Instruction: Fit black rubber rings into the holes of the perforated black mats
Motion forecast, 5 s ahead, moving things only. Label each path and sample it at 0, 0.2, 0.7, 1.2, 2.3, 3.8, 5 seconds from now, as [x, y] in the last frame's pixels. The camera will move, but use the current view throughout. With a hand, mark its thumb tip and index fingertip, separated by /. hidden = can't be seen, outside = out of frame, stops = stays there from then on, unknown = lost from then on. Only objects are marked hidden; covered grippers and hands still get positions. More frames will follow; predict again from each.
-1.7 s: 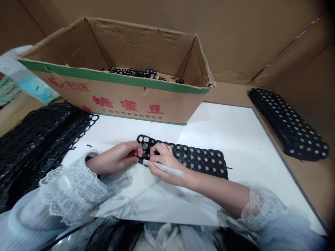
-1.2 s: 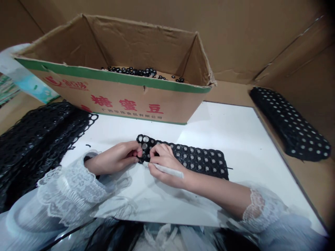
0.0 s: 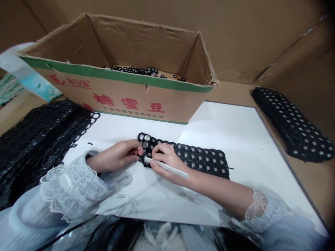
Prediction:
left hand: [139, 157]/[140, 156] [139, 157]/[140, 156] [138, 156]/[139, 156] [139, 157]/[141, 156] [137, 156]/[140, 156] [142, 164]/[138, 157] [96, 56]/[97, 52]

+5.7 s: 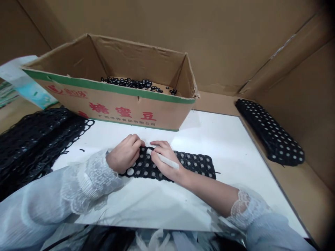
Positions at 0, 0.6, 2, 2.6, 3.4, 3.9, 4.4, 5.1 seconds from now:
white pen-shaped tool: [164, 159] [166, 157] [168, 155] [169, 153] [163, 158] [168, 154] [165, 158] [168, 153]
left hand: [137, 150]/[144, 146] [140, 149]/[140, 153] [142, 148]/[138, 155] [141, 144]/[138, 152] [142, 150]/[139, 156] [139, 144]/[138, 151] [139, 148]/[140, 154] [138, 143]/[139, 150]
right hand: [153, 152]/[153, 161] [154, 151]/[154, 162] [156, 149]/[156, 164] [159, 148]/[160, 163] [152, 150]/[153, 162] [156, 149]/[159, 163] [153, 149]/[154, 163] [156, 147]/[159, 162]

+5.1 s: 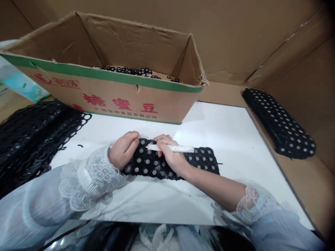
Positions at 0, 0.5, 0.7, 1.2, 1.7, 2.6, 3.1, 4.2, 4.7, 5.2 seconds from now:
white pen-shaped tool: [171, 148] [168, 153] [162, 159] [170, 150] [162, 159] [169, 153] [164, 156] [170, 152] [172, 148] [164, 162]
left hand: [139, 138]/[140, 144] [138, 141]/[139, 146] [138, 143]/[138, 149] [142, 146]/[140, 149] [142, 150]/[138, 151] [144, 145]/[138, 152] [142, 147]/[136, 154] [142, 142]/[138, 149] [141, 142]/[140, 149] [137, 141]/[137, 146]
right hand: [159, 141]/[162, 157] [155, 143]/[157, 157] [150, 148]/[152, 156] [158, 141]/[157, 152] [149, 150]/[152, 155] [155, 145]/[157, 152] [150, 146]/[154, 152] [155, 146]/[159, 153] [157, 141]/[160, 150] [151, 156]/[154, 154]

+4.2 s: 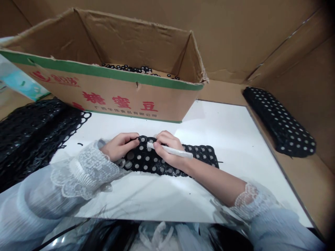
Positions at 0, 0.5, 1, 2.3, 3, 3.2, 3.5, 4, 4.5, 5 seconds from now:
white pen-shaped tool: [170, 150] [172, 146] [164, 160] [160, 160] [163, 157] [162, 158] [158, 160] [166, 155] [171, 143] [165, 152]
left hand: [142, 141]/[138, 147] [141, 141]/[140, 147] [137, 139]/[137, 145] [139, 138]/[134, 147] [138, 140]/[131, 147] [138, 140]/[133, 148] [140, 141]/[134, 150] [138, 139]/[132, 147] [139, 144]/[142, 146] [135, 144]/[137, 149]
right hand: [155, 144]/[158, 151] [157, 139]/[159, 149] [151, 154]/[154, 152] [148, 153]/[152, 149] [149, 154]/[152, 151] [146, 155]/[151, 150] [145, 154]/[149, 150] [152, 149]/[154, 151] [159, 134]/[161, 145] [154, 141]/[157, 146]

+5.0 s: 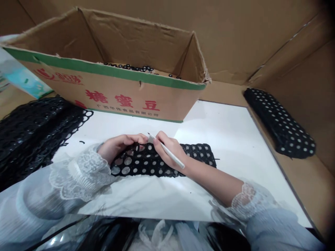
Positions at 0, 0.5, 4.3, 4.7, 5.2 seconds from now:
white pen-shaped tool: [166, 151] [168, 148] [168, 150] [169, 146] [170, 145]
black perforated rubber mat: [165, 160] [169, 160] [170, 160] [171, 157] [172, 158]
left hand: [137, 142]/[139, 147] [139, 141]/[137, 139] unknown

